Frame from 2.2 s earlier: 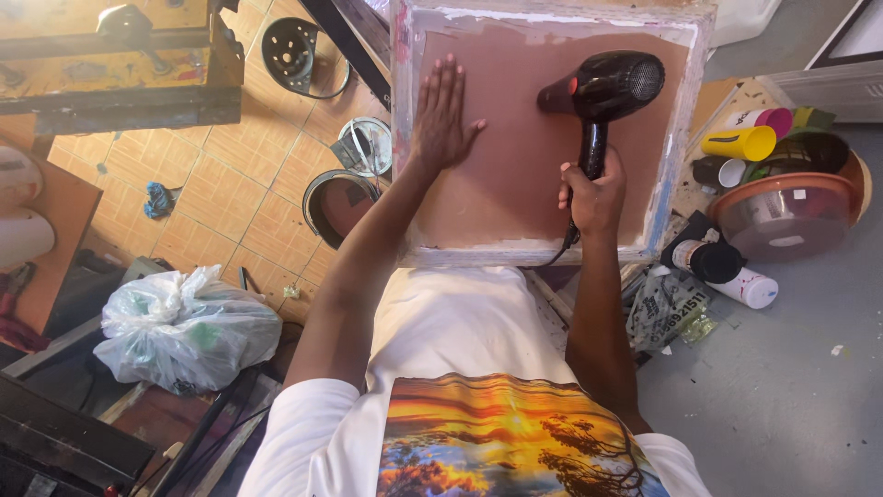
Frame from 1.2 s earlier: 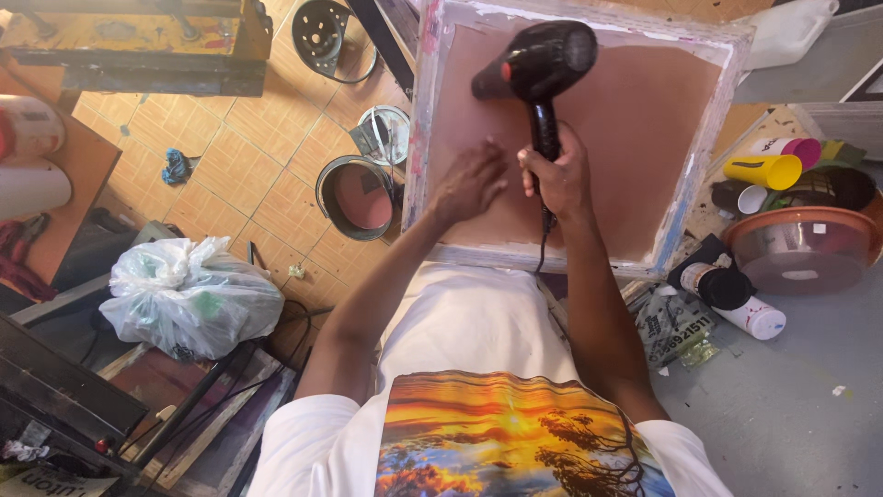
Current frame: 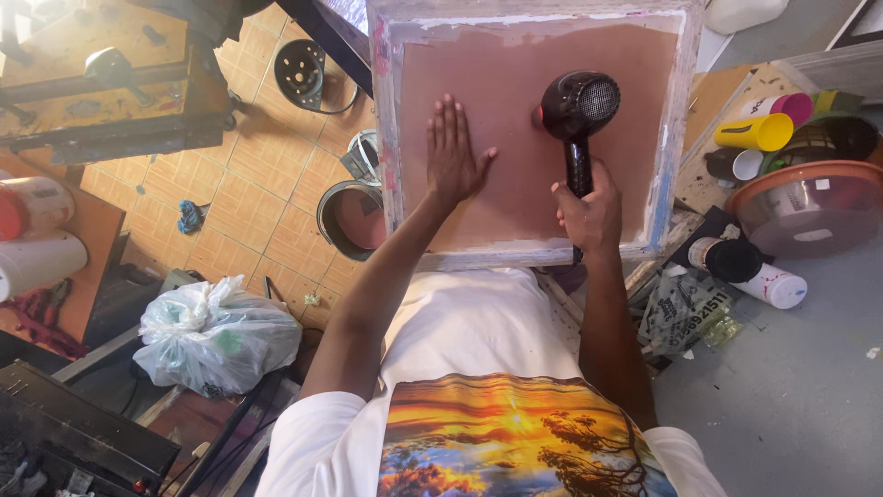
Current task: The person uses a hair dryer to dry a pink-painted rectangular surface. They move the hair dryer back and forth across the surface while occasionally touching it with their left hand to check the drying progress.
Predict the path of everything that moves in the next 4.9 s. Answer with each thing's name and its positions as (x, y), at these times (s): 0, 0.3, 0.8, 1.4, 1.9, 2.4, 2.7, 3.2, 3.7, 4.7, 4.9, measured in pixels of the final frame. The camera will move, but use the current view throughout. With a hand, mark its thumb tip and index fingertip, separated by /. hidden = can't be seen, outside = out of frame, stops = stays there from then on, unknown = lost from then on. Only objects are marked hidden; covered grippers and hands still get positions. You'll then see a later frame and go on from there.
black hair dryer: (577, 115) (567, 114) (481, 81) (477, 204) (479, 215) (516, 224) (568, 216) (649, 243) (713, 267) (728, 175) (730, 169)
left hand: (498, 150)/(460, 106) (514, 221)/(522, 189) (465, 233)/(462, 207) (435, 249)/(434, 245) (409, 227)/(417, 209) (444, 229)/(448, 207) (491, 223)/(492, 203) (548, 217)/(554, 197) (604, 232)/(604, 202) (607, 215)/(603, 164) (612, 198)/(611, 146)
right hand: (556, 182)/(563, 180) (549, 183)/(554, 179) (496, 147)/(505, 114) (494, 263)/(497, 258) (503, 261)/(504, 251) (536, 277)/(534, 255) (577, 277)/(579, 268) (634, 301)/(637, 300) (682, 316)/(686, 313) (690, 232)/(695, 233) (690, 230)/(697, 228)

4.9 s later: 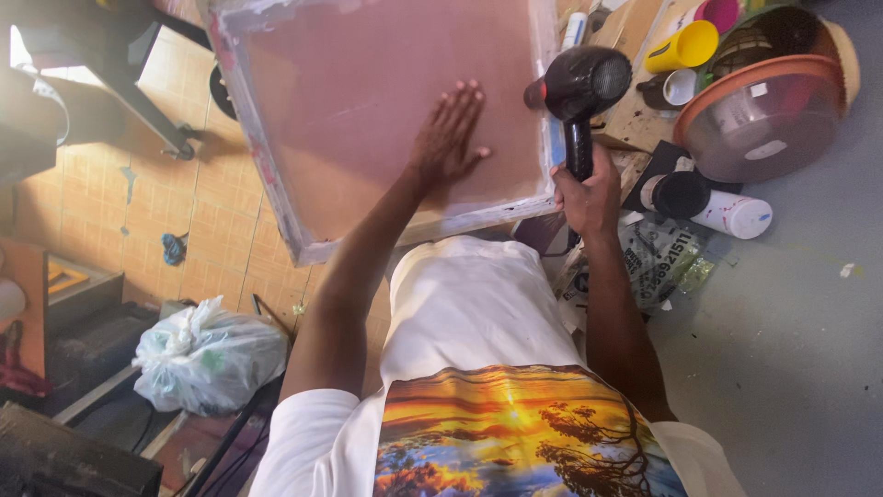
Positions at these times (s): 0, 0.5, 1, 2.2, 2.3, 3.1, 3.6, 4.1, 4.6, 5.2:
black hair dryer: (581, 91) (597, 81) (565, 33) (352, 104) (337, 102) (253, 34) outside (397, 17) (539, 32) outside
left hand: (491, 150)/(480, 95) (557, 209)/(564, 145) (435, 134)/(384, 101) (396, 218)/(375, 183) (393, 211)/(365, 178) (356, 179)/(315, 148) (316, 85)/(257, 54) (354, 92)/(289, 67) (370, 89)/(310, 75) (462, 66)/(426, 16)
right hand: (557, 167)/(566, 164) (581, 154)/(587, 135) (544, 118)/(549, 116) (370, 178)/(377, 174) (356, 179)/(366, 177) (287, 111)/(297, 92) (393, 84)/(401, 77) (400, 111)/(413, 107) (524, 118)/(532, 110) (543, 84)/(555, 77)

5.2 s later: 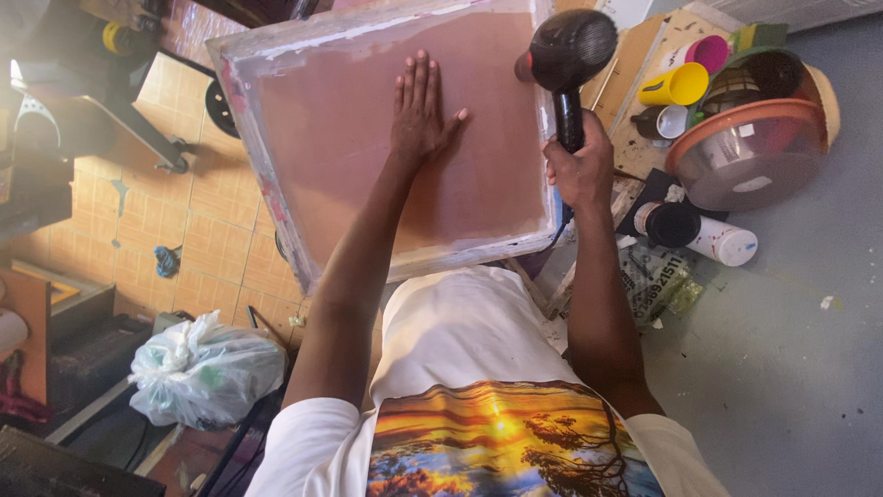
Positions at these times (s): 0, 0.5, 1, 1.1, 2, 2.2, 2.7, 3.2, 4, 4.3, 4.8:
black hair dryer: (568, 61) (527, 30) (448, 40) (444, 43) (541, 119) (542, 131) (426, 155) (441, 167) (553, 207) (586, 236) (589, 253)
left hand: (467, 110)/(432, 62) (448, 95)/(431, 68) (392, 105)/(350, 67) (380, 101)/(331, 68) (490, 227)/(479, 181) (443, 188)/(404, 152) (446, 222)/(420, 181) (463, 247)/(449, 215) (459, 253)/(444, 222) (480, 240)/(468, 224) (511, 167)/(498, 117)
right hand: (548, 143)/(560, 137) (516, 110)/(525, 102) (447, 124)/(457, 113) (445, 127)/(452, 120) (537, 191)/(543, 187) (539, 200)/(549, 184) (448, 222)/(452, 202) (457, 235)/(463, 226) (543, 275)/(550, 273) (575, 298)/(577, 295) (565, 313)/(572, 312)

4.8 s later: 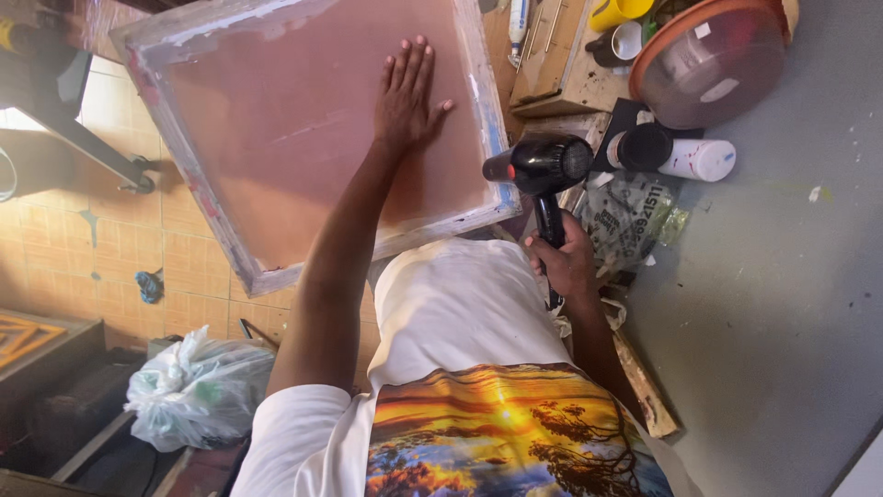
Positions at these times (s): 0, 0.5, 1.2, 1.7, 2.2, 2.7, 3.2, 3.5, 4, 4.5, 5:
black hair dryer: (544, 170) (489, 75) (428, 181) (435, 238) (220, 227) (252, 245) (482, 244) (485, 217) (446, 84) (261, 113) (421, 18)
left hand: (452, 100)/(430, 49) (479, 225)/(458, 176) (381, 238)/(363, 204) (341, 258)/(321, 219) (312, 292)/(274, 258) (293, 290)/(260, 261) (356, 239)/(342, 197) (368, 234)/(347, 190) (360, 226)/(345, 192) (289, 193)/(257, 170) (247, 137)/(198, 110)
right hand: (529, 239)/(538, 238) (492, 153)/(503, 141) (448, 242)/(450, 221) (421, 299)/(429, 295) (255, 290)/(262, 288) (278, 308)/(286, 302) (450, 297)/(457, 290) (452, 276)/(460, 270) (440, 167)/(448, 160) (304, 190)/(317, 177) (415, 109)/(431, 98)

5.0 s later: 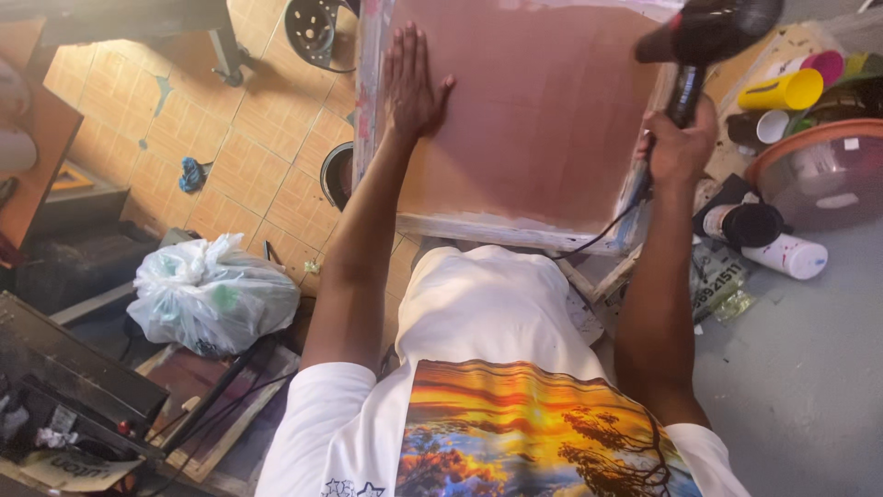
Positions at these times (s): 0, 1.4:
black hair dryer: (711, 34) (509, 196)
left hand: (453, 74)/(420, 31) (421, 225)/(400, 183)
right hand: (646, 111)/(668, 107) (489, 265)/(497, 256)

